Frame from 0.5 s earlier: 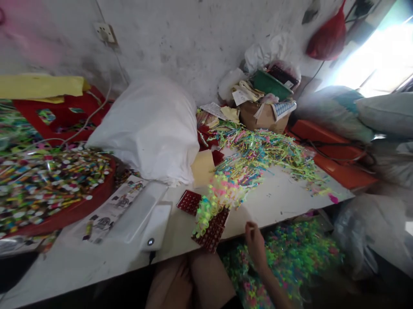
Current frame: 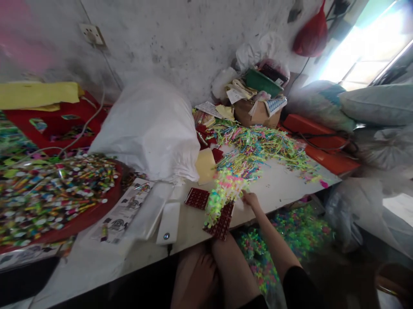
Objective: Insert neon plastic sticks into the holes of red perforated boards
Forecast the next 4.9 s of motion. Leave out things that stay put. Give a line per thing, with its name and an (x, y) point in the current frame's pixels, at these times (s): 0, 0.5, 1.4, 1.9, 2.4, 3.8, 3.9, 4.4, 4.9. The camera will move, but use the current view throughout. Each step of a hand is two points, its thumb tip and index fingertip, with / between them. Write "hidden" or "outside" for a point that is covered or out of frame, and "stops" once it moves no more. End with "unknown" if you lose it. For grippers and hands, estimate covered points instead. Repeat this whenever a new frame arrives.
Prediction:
pale neon plastic stick: (243, 194) (239, 198) (229, 208) (225, 211) hidden hidden hidden hidden hidden
yellow-green plastic stick: hidden hidden hidden hidden hidden (247, 192) (248, 197) (244, 210) (229, 211)
left hand: (217, 273)/(219, 266) (216, 261)/(219, 250) (222, 253)/(223, 231) (224, 255)/(223, 231) (222, 257)/(223, 232) (229, 257)/(224, 232) (227, 257)/(224, 231) (225, 253)/(224, 231) (224, 253)/(223, 231)

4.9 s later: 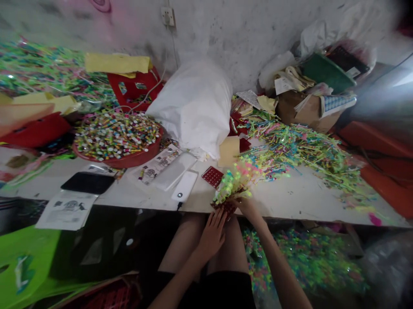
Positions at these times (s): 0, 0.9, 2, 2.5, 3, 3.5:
blue plastic stick: hidden hidden (271, 182) (270, 189) (244, 200) (238, 197)
right hand: (232, 199)/(230, 201) (231, 196)/(232, 201) (269, 190)/(267, 186) (276, 196)/(276, 196) (236, 201)/(237, 203) (229, 200)/(230, 202)

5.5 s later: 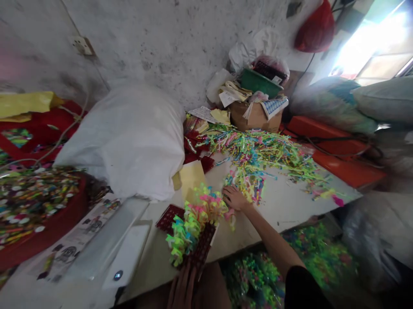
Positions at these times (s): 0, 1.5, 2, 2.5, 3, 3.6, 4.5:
red perforated board filled with neon sticks: (201, 246) (196, 256) (196, 259) (189, 266) (195, 260) (198, 251) (198, 259)
bunch of loose neon sticks: (247, 183) (255, 200) stops
light green plastic stick: hidden (232, 220) (210, 239) (199, 241) hidden hidden hidden
left hand: (197, 291)/(199, 271) (194, 299)/(197, 271) (198, 303)/(196, 273) (194, 299)/(194, 270) (192, 294)/(197, 269) (198, 288)/(198, 269) (194, 298)/(195, 273)
right hand: (224, 197)/(221, 194) (220, 244)/(226, 249) (205, 253)/(208, 249) (194, 249)/(198, 250) (192, 251)/(191, 251) (190, 248)/(188, 250) (229, 232)/(228, 231)

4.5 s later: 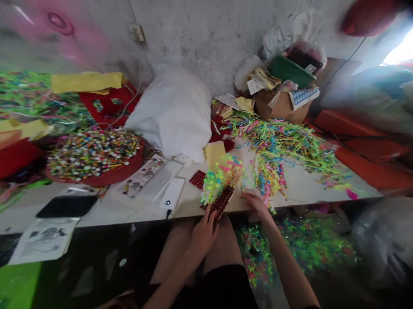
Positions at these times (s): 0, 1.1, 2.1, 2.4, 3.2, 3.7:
left hand: (215, 224)/(217, 212) (204, 229)/(209, 224) (207, 228)/(212, 223) (205, 226)/(210, 222) (230, 219)/(231, 202) (228, 221)/(232, 204)
right hand: (243, 194)/(241, 195) (211, 209)/(211, 214) (208, 206)/(214, 208) (205, 205)/(207, 215) (253, 187)/(253, 181) (241, 188)/(242, 191)

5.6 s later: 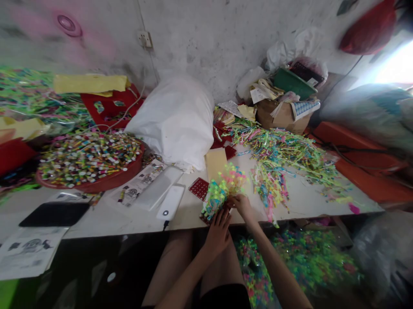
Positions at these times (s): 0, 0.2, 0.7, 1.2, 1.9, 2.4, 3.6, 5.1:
red perforated board filled with neon sticks: (221, 211) (221, 212) (220, 212) (220, 213) (222, 209) (222, 210) (214, 215) (212, 216)
pink plastic stick: hidden hidden hidden hidden (259, 185) (260, 207) hidden hidden
left hand: (229, 233)/(232, 216) (229, 233)/(232, 216) (229, 233)/(233, 216) (228, 232)/(233, 216) (228, 232)/(233, 216) (230, 232)/(233, 216) (227, 231)/(229, 217) (227, 225)/(230, 208)

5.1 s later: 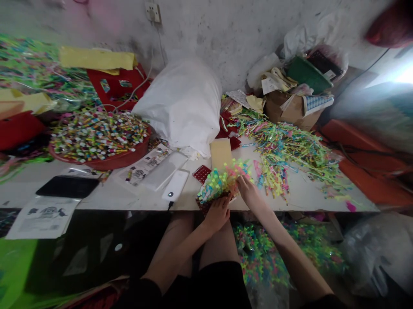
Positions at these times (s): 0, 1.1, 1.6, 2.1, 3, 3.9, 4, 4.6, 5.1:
yellow plastic stick: hidden hidden (274, 183) (250, 195) (239, 193) hidden hidden hidden hidden
blue plastic stick: hidden (271, 181) (271, 181) (271, 181) (271, 181) hidden hidden (246, 198) (233, 195)
left hand: (227, 210)/(231, 195) (226, 203)/(230, 193) (225, 207)/(228, 194) (223, 211)/(226, 200) (225, 210)/(231, 198) (224, 211)/(229, 200) (221, 213)/(227, 201) (220, 212)/(227, 206) (217, 209)/(222, 200)
right hand: (239, 184)/(235, 184) (258, 200)/(260, 198) (271, 186)/(270, 186) (251, 196)/(251, 198) (241, 191)/(238, 190) (259, 181)/(256, 178) (263, 181)/(261, 179) (236, 197)/(234, 200) (231, 199)/(230, 197)

